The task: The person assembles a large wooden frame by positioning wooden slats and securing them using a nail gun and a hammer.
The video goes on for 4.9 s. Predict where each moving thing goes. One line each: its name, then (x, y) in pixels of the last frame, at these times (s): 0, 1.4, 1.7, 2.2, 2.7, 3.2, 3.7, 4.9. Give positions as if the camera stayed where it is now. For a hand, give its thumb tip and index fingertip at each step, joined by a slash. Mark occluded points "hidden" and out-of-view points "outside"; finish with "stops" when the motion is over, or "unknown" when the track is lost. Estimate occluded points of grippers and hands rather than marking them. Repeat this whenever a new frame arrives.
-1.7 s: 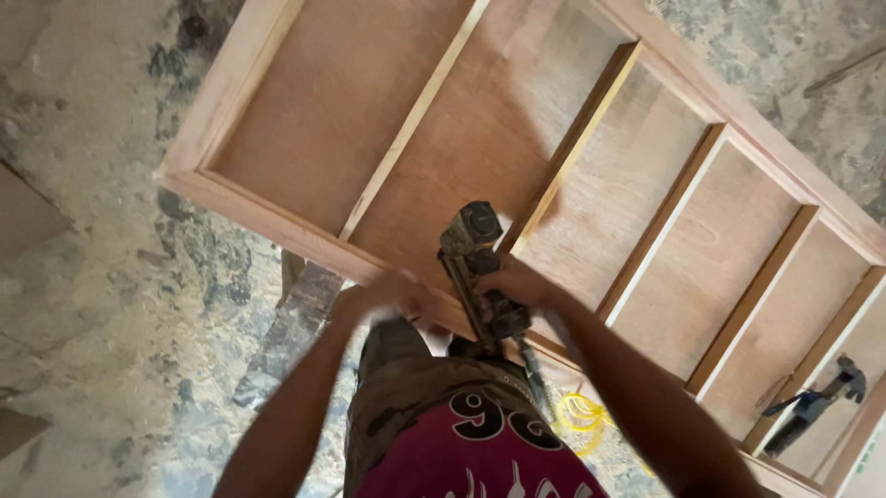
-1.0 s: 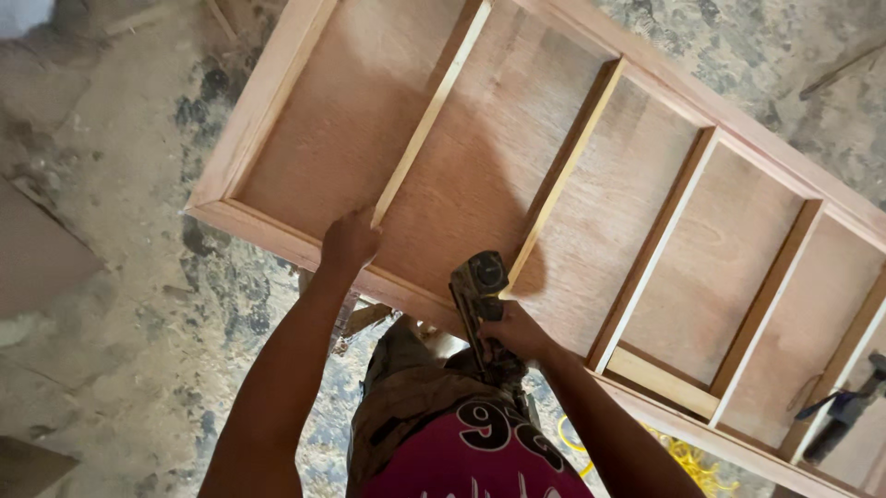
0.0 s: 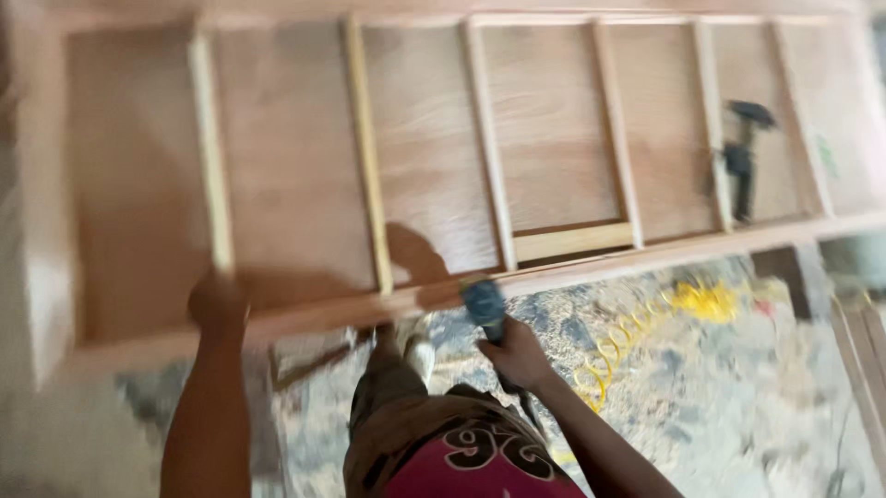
pneumatic nail gun: (490, 321) (388, 275) stops
claw hammer with yellow and black handle: (743, 159) hidden hidden (386, 92) (99, 89) (128, 89) (166, 101) (256, 337)
pale wooden slat: (212, 155) (116, 171) (116, 171) (32, 204) (117, 201) (114, 199) (159, 199) (132, 230)
left hand: (252, 279)/(242, 272) (309, 292)/(275, 275) (283, 301)/(243, 290) (171, 206)/(110, 196) (167, 151)/(128, 129) (158, 152)/(121, 129) (172, 150)/(131, 129) (162, 303)/(158, 300)
right hand: (477, 344)/(483, 327) (663, 113)/(675, 117) (632, 95)/(636, 103) (418, 129)/(416, 124) (136, 105)/(162, 118) (146, 106)/(168, 119) (175, 113)/(190, 126) (250, 347)/(267, 337)

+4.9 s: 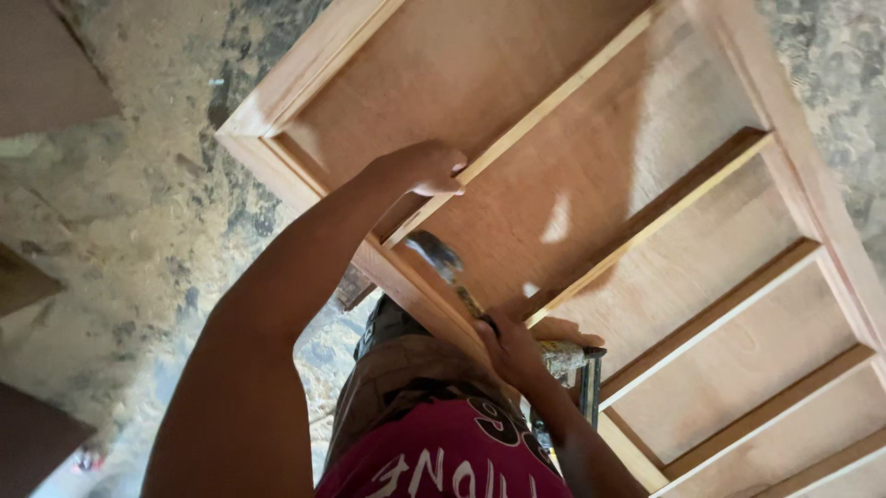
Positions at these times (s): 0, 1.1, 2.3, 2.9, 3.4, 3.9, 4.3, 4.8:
pneumatic nail gun: (568, 380) (592, 419) (436, 416) (432, 312) (433, 307) (433, 311) (435, 312) (449, 340)
claw hammer with yellow and black handle: (468, 297) (680, 375) stops
pale wooden slat: (523, 125) (542, 166) (542, 166) (510, 159) (511, 162) (510, 177) stops
left hand: (461, 194)/(452, 176) (438, 350)/(428, 314) (438, 241)/(450, 205) (424, 240)/(457, 184) (428, 242)/(463, 188) (399, 215)/(403, 194) (382, 329)/(382, 325) (403, 357)/(406, 353)
right hand: (479, 324)/(484, 322) (567, 432)/(616, 423) (422, 437)/(415, 443) (414, 320)/(414, 314) (416, 313)/(414, 313) (422, 320)/(416, 314) (419, 315)/(417, 313) (454, 345)/(434, 337)

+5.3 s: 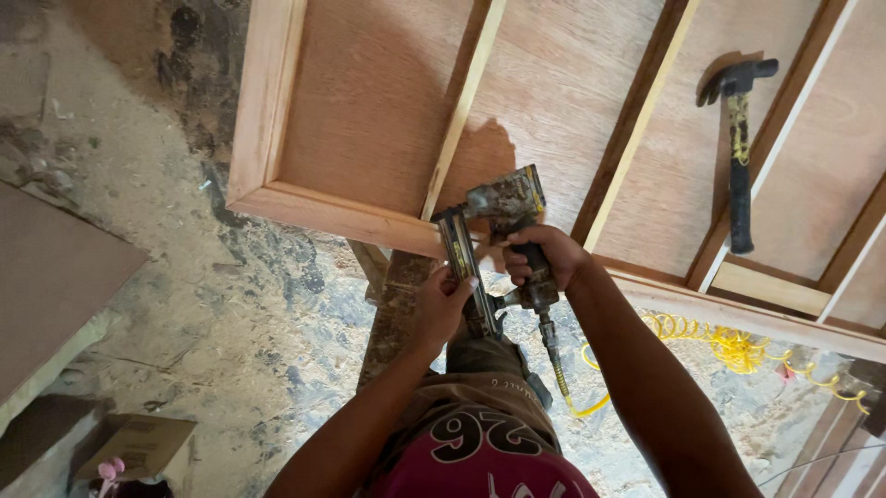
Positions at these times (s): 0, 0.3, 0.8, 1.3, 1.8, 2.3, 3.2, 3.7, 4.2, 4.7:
pneumatic nail gun: (498, 246) (502, 250) (504, 246) (449, 181) (445, 184) (450, 184) (704, 398) (811, 467) (879, 419) outside
claw hammer with yellow and black handle: (739, 155) (739, 155) (739, 155) (739, 155) (739, 155) (739, 155) (739, 155) (739, 155) (692, 112) (801, 167)
left hand: (473, 280)/(469, 277) (474, 281)/(472, 277) (487, 281)/(480, 276) (500, 225)/(515, 221) (505, 214)/(522, 214) (504, 224)/(521, 217) (523, 282)/(520, 280) (605, 141)/(590, 118) (552, 139)/(530, 126) (668, 208)/(651, 192)
right hand: (512, 234)/(505, 241) (516, 238)/(515, 245) (524, 231)/(527, 248) (449, 179)/(473, 185) (440, 175)/(467, 184) (461, 178)/(477, 186) (657, 398)/(662, 395) (731, 450)/(726, 447) (789, 412)/(789, 413) (846, 357)/(848, 354)

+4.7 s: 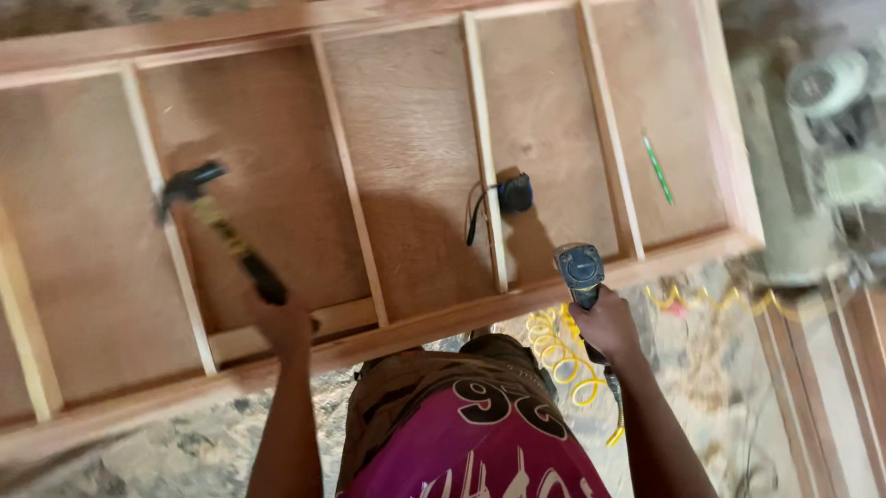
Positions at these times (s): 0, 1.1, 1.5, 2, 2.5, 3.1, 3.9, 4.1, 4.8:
pneumatic nail gun: (584, 288) (630, 242) (637, 233) (632, 233) (622, 217) stops
claw hammer with yellow and black handle: (235, 246) (420, 242) (420, 242) (420, 242) (406, 243) (552, 208) (533, 87) stops
pale wooden slat: (485, 152) (493, 123) (492, 129) (485, 142) stops
black and blue tape measure: (514, 194) (514, 194) (514, 194) (514, 194) (516, 176) (615, 156) stops
left hand: (292, 287)/(272, 283) (509, 262)/(489, 261) (518, 256)/(503, 262) (498, 251)/(482, 250) (429, 288)/(399, 266) (553, 279)/(538, 250) (509, 261)/(489, 256) (510, 262)/(490, 255) (510, 267)/(495, 263)
right hand: (573, 304)/(586, 296) (585, 276)/(598, 236) (594, 267)/(610, 230) (584, 257)/(600, 228) (515, 192)/(516, 158) (527, 233)/(544, 214) (534, 82)/(525, 83) (528, 73)/(520, 84) (522, 72)/(517, 83)

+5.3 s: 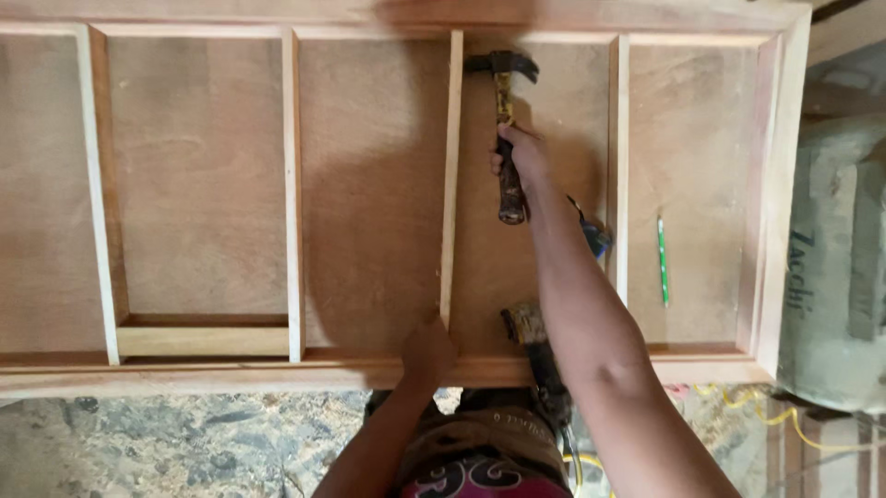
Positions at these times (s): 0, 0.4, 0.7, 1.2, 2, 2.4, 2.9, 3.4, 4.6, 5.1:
pneumatic nail gun: (532, 346) (532, 346) (532, 346) (532, 346) (532, 346) (532, 346) (532, 346) (532, 346) (504, 322) (465, 321)
claw hammer with yellow and black handle: (507, 136) (480, 326) (400, 443) (383, 452) (383, 469) (446, 447) (446, 430) (520, 358) (643, 263) (641, 255)
pale wooden slat: (451, 183) (430, 203) (430, 203) (390, 210) (380, 206) (410, 221) (430, 206) (421, 212) (407, 179) (407, 179)
left hand: (452, 331)/(439, 317) (389, 300)/(384, 304) (423, 320)/(405, 326) (416, 340)/(398, 332) (410, 332)/(398, 327) (428, 325)/(411, 320) (440, 314)/(430, 310) (431, 333)/(422, 328) (377, 334)/(376, 323) (369, 336)/(366, 329)
right hand: (502, 127)/(498, 138) (486, 352)/(487, 318) (415, 474)/(407, 435) (376, 486)/(382, 446) outside/(404, 469) (441, 462)/(445, 472) (445, 442)/(449, 449) (523, 377)/(528, 373) (499, 319)/(524, 292) (626, 284)/(651, 283)

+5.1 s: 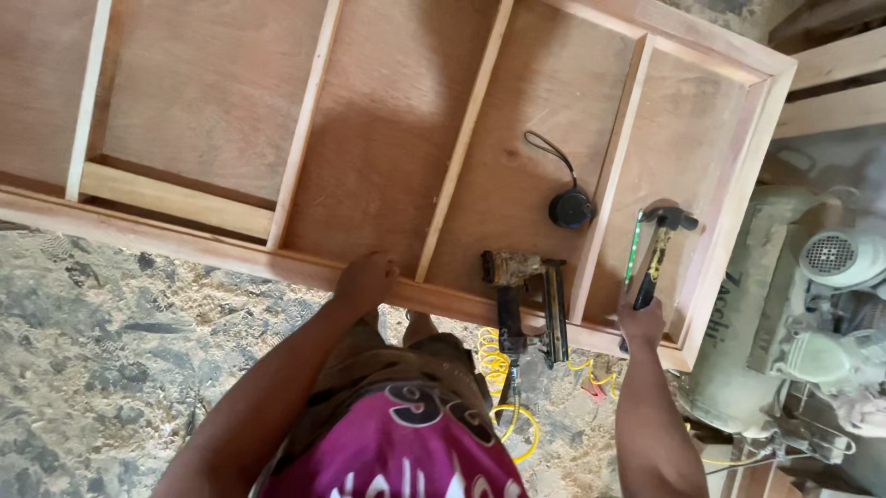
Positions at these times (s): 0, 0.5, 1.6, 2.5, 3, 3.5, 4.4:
claw hammer with yellow and black handle: (652, 274) (602, 319) (350, 322) (399, 357) (415, 342) (413, 348) (379, 337)
pale wooden slat: (465, 136) (465, 136) (414, 124) (421, 124) (414, 130) (418, 130) (417, 120)
left hand: (395, 269)/(391, 263) (396, 245)/(390, 244) (408, 237)/(400, 232) (416, 231)/(404, 229) (410, 229)/(402, 226) stops
right hand: (625, 297)/(646, 302) (577, 348)/(578, 353) (341, 350)/(360, 347) (381, 389)/(391, 382) (411, 356)/(402, 356) (401, 373)/(399, 363) (365, 377)/(384, 346)

